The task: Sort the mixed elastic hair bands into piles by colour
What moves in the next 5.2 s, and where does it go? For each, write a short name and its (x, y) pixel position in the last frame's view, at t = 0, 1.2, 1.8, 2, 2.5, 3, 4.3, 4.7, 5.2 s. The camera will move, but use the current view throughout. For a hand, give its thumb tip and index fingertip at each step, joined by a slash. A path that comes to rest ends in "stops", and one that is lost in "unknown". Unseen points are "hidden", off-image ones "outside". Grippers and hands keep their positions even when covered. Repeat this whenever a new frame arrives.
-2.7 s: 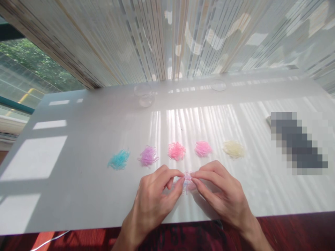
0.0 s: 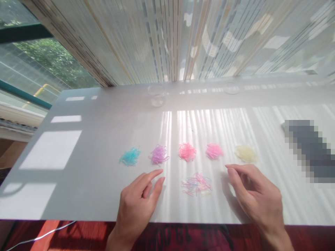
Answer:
blue elastic hair band: hidden hidden hidden hidden (203, 186) (197, 189) (123, 159) (121, 164) (122, 164)
left hand: (160, 178)/(162, 172) (184, 189)/(189, 191) (187, 190)/(190, 186) (197, 191)/(201, 185) (200, 188)/(205, 185) (192, 194)/(196, 194) (115, 161)/(118, 158) (111, 165)/(114, 159) (117, 168)/(115, 165)
right hand: (230, 171)/(226, 172) (200, 190)/(194, 187) (209, 187)/(204, 186) (208, 189)/(203, 186) (209, 189)/(204, 187) (207, 194)/(204, 194) (216, 186)/(213, 186) stops

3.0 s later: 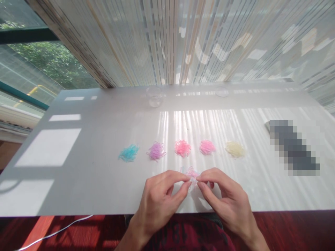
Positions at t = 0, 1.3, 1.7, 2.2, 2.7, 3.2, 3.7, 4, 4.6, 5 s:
blue elastic hair band: (192, 180) (122, 155) (120, 159) (121, 160) (123, 158) hidden hidden hidden hidden hidden
left hand: (187, 184)/(190, 183) (114, 156)/(117, 154) (110, 159)/(114, 154) (116, 164)/(114, 161) (119, 161)/(117, 160) (118, 160)/(116, 154) (160, 180)/(162, 175) (188, 186)/(192, 181) (187, 185)/(192, 184) (185, 188)/(189, 186)
right hand: (200, 183)/(197, 182) (208, 177)/(206, 177) (209, 177)/(206, 177) (210, 177)/(207, 177) (211, 177)/(207, 177) (210, 177)/(206, 176) (207, 184)/(201, 180) (201, 184)/(195, 179) (203, 183)/(198, 183) (198, 185)/(196, 187)

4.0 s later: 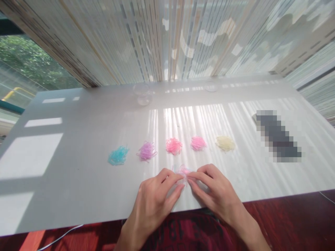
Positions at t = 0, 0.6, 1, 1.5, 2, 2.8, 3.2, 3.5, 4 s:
pink elastic hair band: hidden hidden hidden hidden (178, 175) (184, 163) (186, 157) (193, 152) (199, 143)
left hand: (180, 184)/(184, 178) (178, 183)/(183, 182) (176, 186)/(180, 184) (170, 189)/(173, 186) (172, 180)/(175, 176) (176, 165)/(179, 164) (178, 159)/(180, 159) (183, 156)/(187, 155) (193, 145)/(195, 144)
right hand: (193, 181)/(187, 177) (194, 180)/(189, 180) (189, 183)/(187, 185) (184, 186)/(182, 188) (186, 177)/(184, 179) (191, 164)/(188, 164) (194, 158)/(191, 158) (205, 156)/(203, 154) (216, 152)/(213, 153)

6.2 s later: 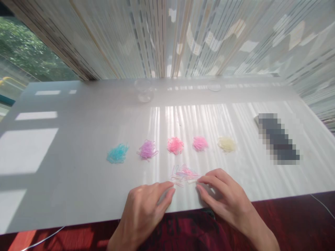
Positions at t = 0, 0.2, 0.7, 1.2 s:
left hand: (171, 189)/(173, 187) (177, 192)/(179, 189) (187, 186)/(190, 187) (190, 187)/(192, 189)

